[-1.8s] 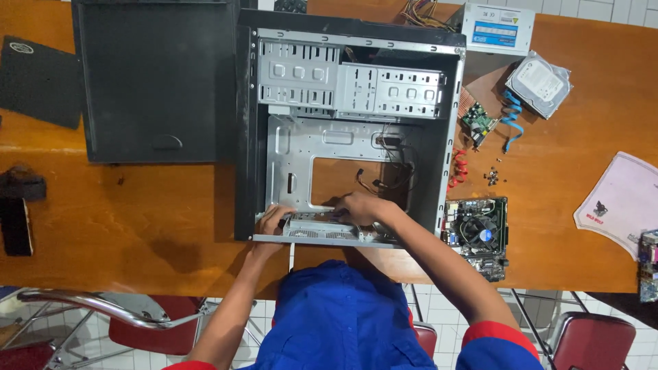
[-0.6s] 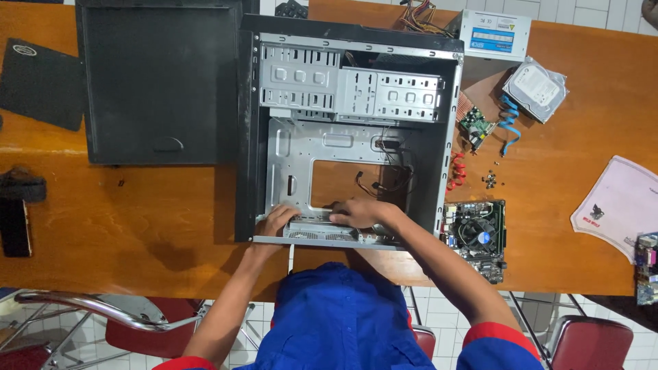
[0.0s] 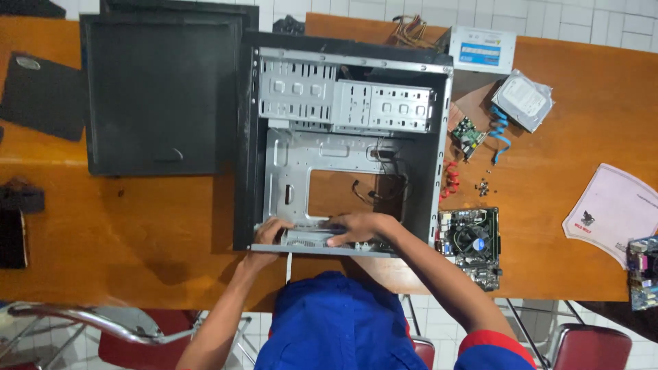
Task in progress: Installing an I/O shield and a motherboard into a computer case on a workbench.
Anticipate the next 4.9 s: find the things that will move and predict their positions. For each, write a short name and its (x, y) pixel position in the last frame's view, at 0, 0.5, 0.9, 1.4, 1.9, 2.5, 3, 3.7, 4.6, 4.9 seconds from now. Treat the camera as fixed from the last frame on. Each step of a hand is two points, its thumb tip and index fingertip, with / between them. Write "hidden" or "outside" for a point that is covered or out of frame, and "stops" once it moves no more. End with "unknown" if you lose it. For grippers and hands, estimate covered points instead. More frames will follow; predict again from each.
silver metal I/O shield: (311, 226) (310, 229) (314, 229) (314, 230) (312, 230) (314, 231) (313, 238) (340, 225) (347, 230) (345, 228)
left hand: (288, 233)/(294, 227) (292, 232)/(292, 226) (292, 232)/(293, 226) (289, 233)/(294, 223) (289, 229)/(293, 226) (287, 236)/(292, 227) (302, 289)/(293, 291) (337, 226)/(344, 219) (342, 242)/(343, 234) (337, 230)/(332, 227)
right hand: (322, 242)/(326, 227) (319, 237)/(335, 235) (338, 266)/(340, 236) (340, 265)/(337, 240) (340, 261)/(342, 246) (340, 261)/(338, 240) (339, 268)/(336, 233) (343, 254)/(360, 231) (348, 253)/(359, 238) (350, 255)/(358, 239)

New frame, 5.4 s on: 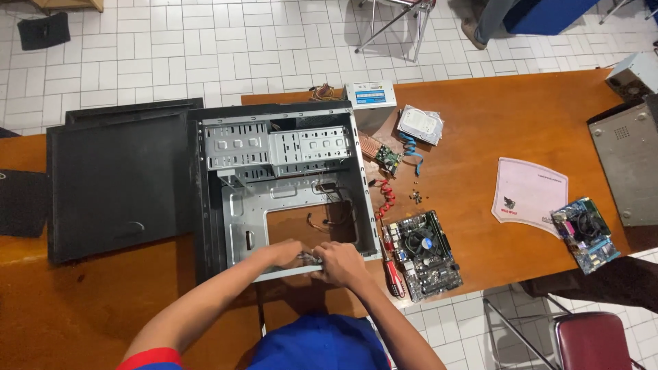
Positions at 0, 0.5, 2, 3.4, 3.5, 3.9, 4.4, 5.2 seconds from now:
silver metal I/O shield: (306, 256) (304, 256) (295, 257) (282, 258) (282, 257) (285, 262) stops
left hand: (304, 266)/(307, 260) (305, 264)/(293, 265) (298, 268)/(282, 266) (277, 286)/(259, 281) (278, 285)/(261, 279) (310, 304)/(308, 310) (324, 289)/(324, 285) (320, 276)/(327, 270)
right hand: (312, 276)/(318, 259) (312, 276)/(317, 258) (313, 276)/(317, 256) (319, 278)/(311, 263) (318, 278)/(311, 262) (321, 241)/(316, 246) (317, 254)/(315, 261) (318, 256)/(315, 263)

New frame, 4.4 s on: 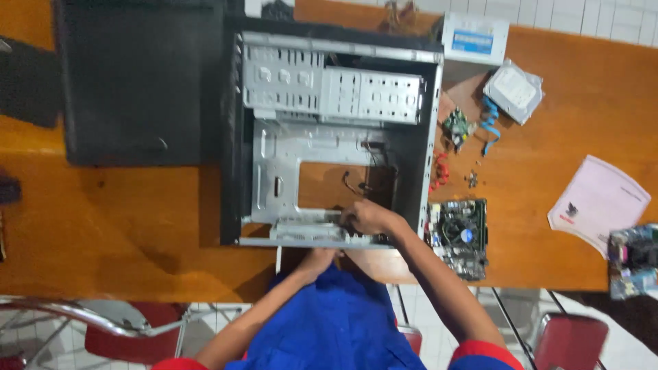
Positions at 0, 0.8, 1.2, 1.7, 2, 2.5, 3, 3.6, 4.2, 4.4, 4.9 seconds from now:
silver metal I/O shield: (311, 223) (310, 221) (313, 221) (312, 224) (306, 225) (305, 226) (304, 225) (299, 224) stops
left hand: (343, 249)/(344, 244) (344, 239)/(351, 234) (336, 230)/(351, 236) (326, 235)/(330, 234) (299, 243)/(326, 229) (312, 237)/(332, 236) (312, 235)/(329, 238) (311, 233)/(324, 231) (310, 236)/(317, 242) stops
right hand: (347, 220)/(342, 225) (348, 222)/(342, 227) (344, 226)/(337, 227) (313, 226)/(325, 222) (302, 232)/(302, 222) (312, 226)/(298, 222) (312, 222)/(301, 219) (305, 225)/(294, 223) (297, 223)/(281, 220) stops

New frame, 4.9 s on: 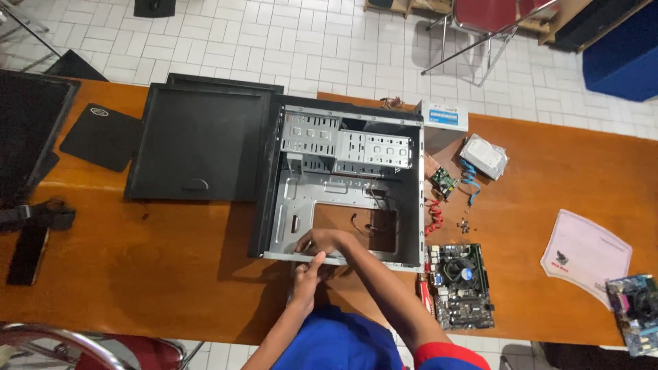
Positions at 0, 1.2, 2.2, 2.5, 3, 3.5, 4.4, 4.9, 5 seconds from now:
left hand: (323, 254)/(328, 264) (319, 256)/(313, 258) (319, 257)/(310, 254) (316, 257)/(310, 252) (306, 285)/(299, 277) (294, 262)/(284, 250) (292, 255)/(299, 247) (297, 252)/(299, 248) (298, 256)/(298, 249)
right hand: (310, 253)/(297, 254) (294, 242)/(314, 255) (316, 252)/(305, 253) (311, 254)/(305, 253) (309, 257)/(304, 251) (313, 257)/(306, 252) (312, 254)/(308, 248) stops

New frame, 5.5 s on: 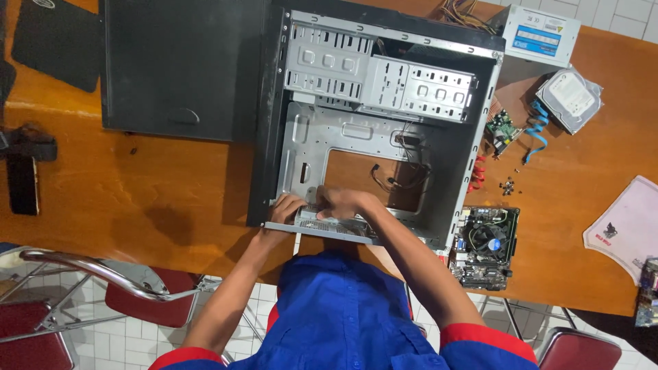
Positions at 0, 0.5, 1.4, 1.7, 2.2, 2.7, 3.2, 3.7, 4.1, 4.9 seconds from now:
right hand: (319, 219)/(320, 206) (327, 184)/(333, 185) (366, 210)/(359, 205) (334, 215)/(332, 213) (330, 251)/(329, 218) (330, 247)/(330, 222) (330, 245)/(330, 213) (330, 252)/(333, 220) (325, 245)/(333, 211) (321, 250)/(336, 217)

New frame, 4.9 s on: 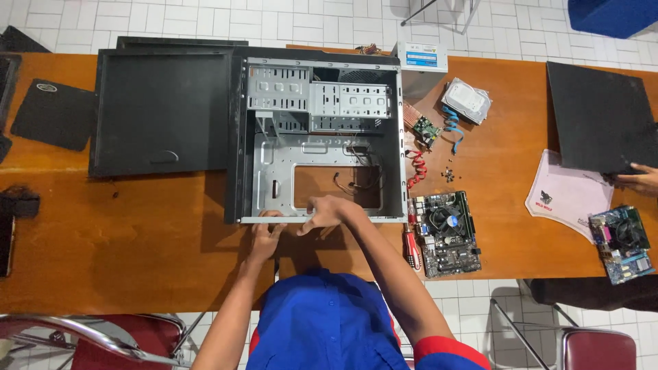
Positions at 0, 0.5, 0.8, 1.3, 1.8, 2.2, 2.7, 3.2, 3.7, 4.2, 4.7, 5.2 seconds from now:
bundle of thin dark case wires: (361, 181) (361, 181) (363, 173) (374, 183) (376, 182) (373, 178) (375, 184) (368, 167) (368, 173) (371, 164) (372, 164) (367, 173)
right hand: (296, 235)/(308, 214) (294, 217)/(308, 210) (347, 182)/(347, 170) (373, 202)/(376, 204) (376, 196)/(378, 200) (370, 193)/(372, 197) (373, 207)/(374, 210) (358, 174)/(365, 164) (348, 194)/(351, 193) (376, 166)/(377, 164) (372, 170)/(373, 180) (360, 194)/(365, 197)

